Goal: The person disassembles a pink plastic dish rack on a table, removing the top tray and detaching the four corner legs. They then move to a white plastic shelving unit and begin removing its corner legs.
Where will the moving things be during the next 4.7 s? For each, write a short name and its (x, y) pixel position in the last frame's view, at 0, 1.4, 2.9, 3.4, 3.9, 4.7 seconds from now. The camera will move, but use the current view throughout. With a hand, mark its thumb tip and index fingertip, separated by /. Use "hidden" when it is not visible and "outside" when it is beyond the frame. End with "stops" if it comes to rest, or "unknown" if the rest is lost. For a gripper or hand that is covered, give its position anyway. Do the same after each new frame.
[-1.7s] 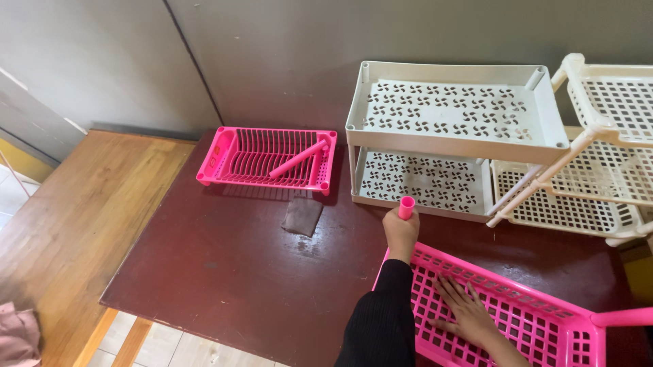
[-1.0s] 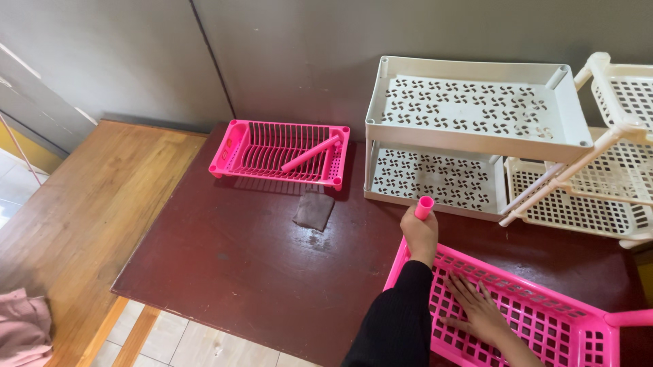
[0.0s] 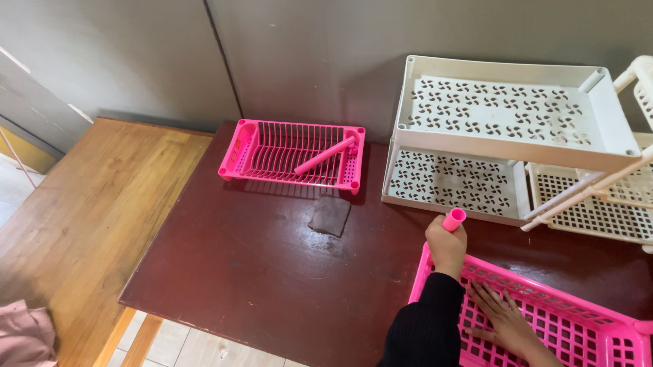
pink plastic tube leg: (447, 228) (447, 230) (439, 233) (445, 237) (427, 230) (332, 167)
left hand: (457, 219)/(453, 227) (454, 218)/(453, 228) (450, 217)/(451, 227) (460, 228)/(458, 236) (445, 248)/(449, 222) (336, 172)/(337, 163)
right hand: (465, 335)/(468, 286) (464, 334)/(466, 285) (463, 342)/(469, 294) (465, 343)/(471, 297) (464, 342)/(471, 296) (437, 310)/(446, 277)

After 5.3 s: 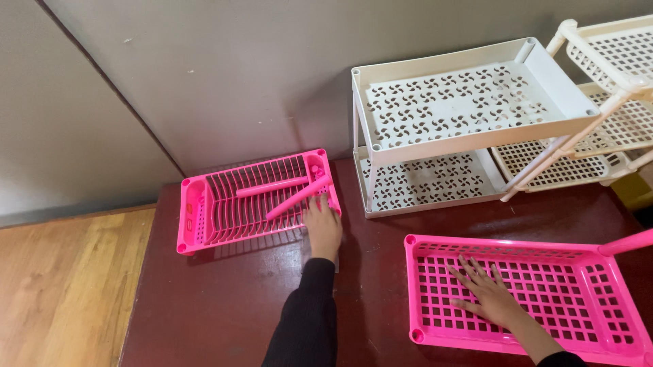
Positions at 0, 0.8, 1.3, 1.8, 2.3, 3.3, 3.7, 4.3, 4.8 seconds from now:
pink lattice basket tray: (520, 299) (473, 283) (450, 269) (449, 269) (449, 269) (449, 269) (442, 270) (458, 274) (465, 285)
pink plastic tube leg: hidden outside (641, 308) (630, 305) (623, 297) (630, 304) (634, 296) (635, 303) (649, 299)
left hand: (333, 211)/(324, 196) (384, 262)/(395, 234) (417, 273)/(411, 250) (498, 304)/(469, 262) (492, 306)/(469, 264) (494, 307)/(468, 263) (497, 298)/(463, 264) (564, 291)/(580, 265) (591, 311)/(581, 268)
right hand: (452, 304)/(450, 267) (566, 289)/(570, 259) (651, 281)/outside (642, 270)/(644, 295) (624, 280)/(640, 296) (637, 268)/(640, 296) (638, 276)/outside (636, 272)/(646, 297) outside

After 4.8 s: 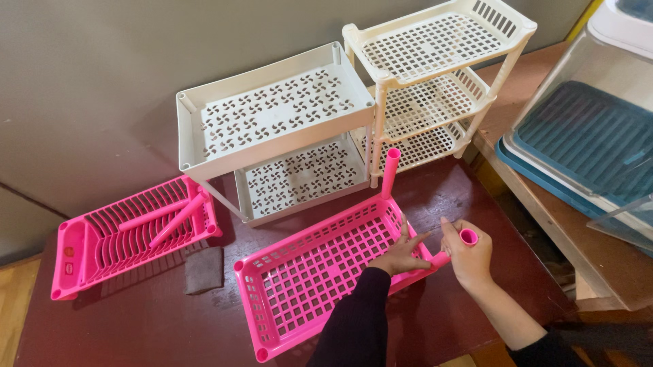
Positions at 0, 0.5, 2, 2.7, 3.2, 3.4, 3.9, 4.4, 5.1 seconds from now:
pink plastic tube leg: (453, 250) (450, 252) (446, 253) (442, 252) (427, 228) (413, 229) (333, 247) (258, 246) (209, 241)
left hand: (431, 269)/(429, 233) (415, 287)/(429, 235) (416, 283)/(424, 232) (414, 285)/(424, 240) (418, 283)/(403, 228) (382, 246)/(374, 228) (283, 244)/(289, 250) (213, 247)/(221, 243) (175, 253)/(169, 247)
right hand: (442, 221)/(450, 243) (441, 226)/(459, 244) (435, 230)/(451, 247) (427, 231)/(437, 252) (495, 198)/(469, 199) (448, 202)/(439, 218) (375, 240)/(371, 240) (311, 238)/(310, 242) (255, 227)/(257, 233)

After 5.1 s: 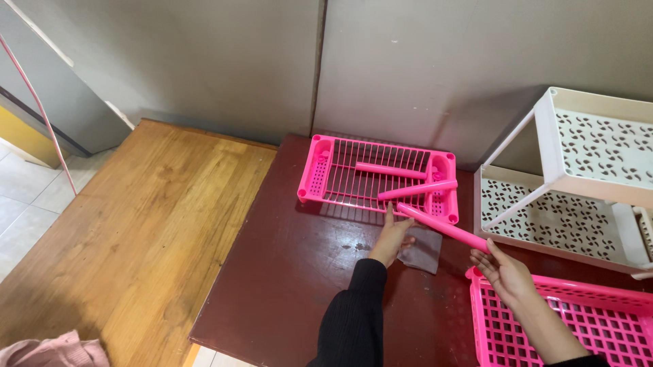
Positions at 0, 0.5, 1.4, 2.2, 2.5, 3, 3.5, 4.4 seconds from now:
pink lattice basket tray: (571, 331) (571, 331) (582, 338) (573, 341) (580, 347) (593, 350) stops
pink plastic tube leg: (444, 227) (425, 211) (422, 199) stops
left hand: (411, 220)/(389, 206) (399, 219)/(383, 205) (454, 253)/(454, 234) (536, 314)/(568, 292) (566, 323)/(586, 280) (550, 327)/(564, 278) stops
right hand: (493, 242)/(482, 246) (463, 223)/(458, 225) (547, 297)/(545, 287) outside/(627, 339) (643, 352)/outside outside outside outside

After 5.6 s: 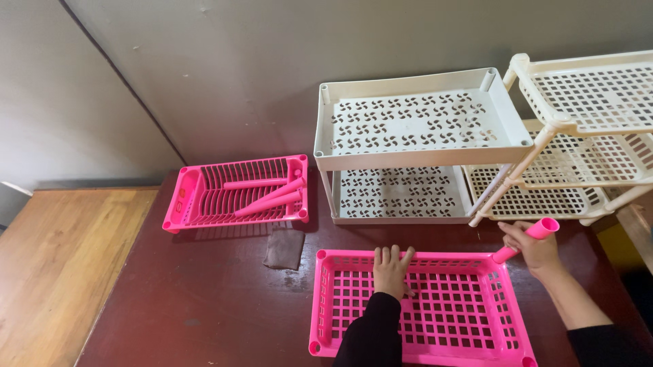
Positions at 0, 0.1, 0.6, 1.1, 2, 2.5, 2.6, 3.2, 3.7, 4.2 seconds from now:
pink plastic tube leg: (525, 240) (526, 240) (527, 241) (527, 240) (534, 248) (538, 248) (536, 249) (539, 248) (502, 271) (526, 284)
left hand: (411, 295)/(410, 246) (411, 295)/(410, 247) (411, 296)/(411, 247) (412, 292)/(413, 244) (406, 274)/(425, 245) (405, 276)/(424, 245) (403, 272)/(425, 244) (404, 274)/(425, 244) (406, 272)/(426, 244) (411, 278)/(425, 244)
right hand: (502, 226)/(517, 243) (502, 230)/(515, 243) (510, 221)/(519, 234) (520, 218)/(525, 229) (548, 219)/(545, 234) (548, 218)/(551, 231) (541, 219)/(551, 239) (556, 215)/(553, 233) (492, 252)/(497, 264) (552, 270)/(542, 274)

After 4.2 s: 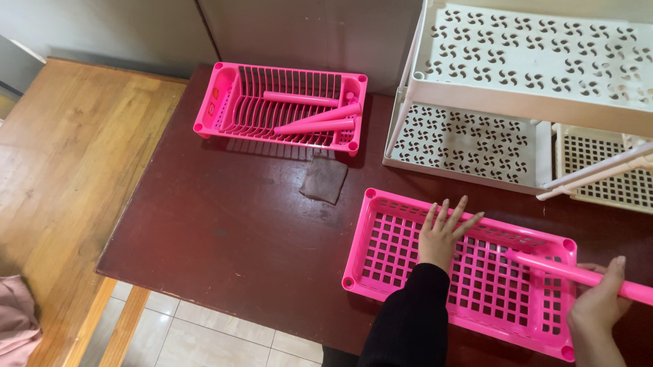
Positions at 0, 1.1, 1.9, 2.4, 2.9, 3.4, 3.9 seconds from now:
pink lattice basket tray: (460, 270) (335, 248) (258, 220) (244, 219) (244, 219) (249, 214) (248, 210)
pink plastic tube leg: (582, 276) (441, 277) (361, 249) (317, 248) (280, 184) (288, 145) (298, 138)
left hand: (451, 241)/(484, 211) (328, 201)/(342, 189) (261, 190)/(268, 171) (284, 253)/(293, 234) (256, 193)/(260, 176) (268, 151)/(276, 137) (274, 146)/(283, 127)
right hand: (620, 269)/(601, 269) (466, 260)/(444, 270) (374, 231)/(361, 245) (315, 247)/(319, 247) (290, 281)/(296, 263) (271, 277)/(292, 248) (267, 278)/(295, 248)

